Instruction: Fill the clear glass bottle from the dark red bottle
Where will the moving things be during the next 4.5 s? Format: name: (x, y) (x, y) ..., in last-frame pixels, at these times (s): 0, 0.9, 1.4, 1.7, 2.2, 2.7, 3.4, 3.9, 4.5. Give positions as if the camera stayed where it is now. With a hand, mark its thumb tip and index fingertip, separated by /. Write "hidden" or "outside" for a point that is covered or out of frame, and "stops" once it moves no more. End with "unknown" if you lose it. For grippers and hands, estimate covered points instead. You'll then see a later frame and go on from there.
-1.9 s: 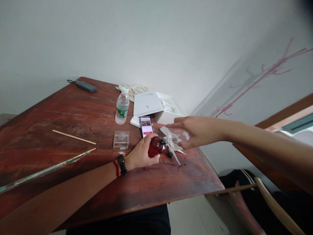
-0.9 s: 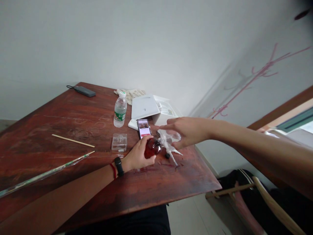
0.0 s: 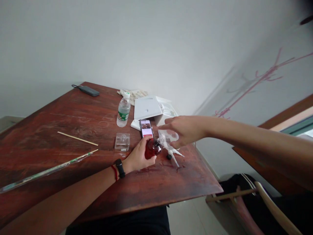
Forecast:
clear square glass bottle: (168, 136) (162, 136) (160, 136) (159, 136) (158, 136) (158, 136) (158, 138) (166, 138) (165, 142)

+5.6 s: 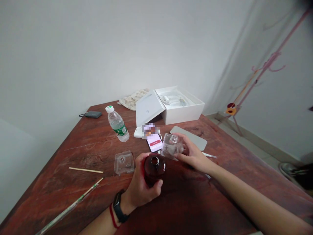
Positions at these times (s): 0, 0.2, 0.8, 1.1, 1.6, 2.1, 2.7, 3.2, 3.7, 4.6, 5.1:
clear square glass bottle: (172, 146) (172, 146) (171, 146) (172, 148) (173, 153) (174, 159) stops
right hand: (173, 155)/(171, 136) (174, 155)/(173, 137) (173, 156)/(172, 137) (175, 159)/(170, 137) (178, 163)/(169, 144) (182, 168)/(168, 149) (177, 163)/(173, 134) (184, 147)/(184, 160) (183, 144)/(180, 158) (178, 148)/(192, 160) (177, 151)/(193, 163)

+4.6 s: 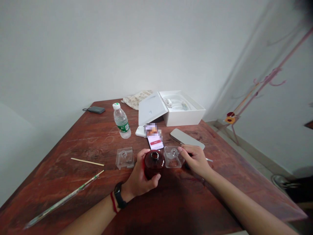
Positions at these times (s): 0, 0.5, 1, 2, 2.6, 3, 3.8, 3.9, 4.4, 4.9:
clear square glass bottle: (125, 158) (125, 158) (125, 158) (125, 158) (125, 158) (125, 158) (125, 158) (126, 158) (123, 150) (155, 127)
left hand: (158, 175)/(151, 151) (158, 175)/(153, 152) (158, 176)/(153, 153) (155, 176)/(148, 152) (152, 175)/(150, 155) (143, 175)/(144, 153) (127, 168)/(124, 143) (126, 168)/(124, 146) (128, 157)/(122, 142) (159, 137)/(150, 119)
right hand: (178, 147)/(190, 160) (177, 150)/(191, 162) (176, 157)/(192, 168) (179, 156)/(194, 169) (176, 163)/(190, 176) (166, 182)/(182, 191) (178, 163)/(193, 176) (178, 163)/(193, 176) (175, 163)/(190, 177) (179, 154)/(177, 152)

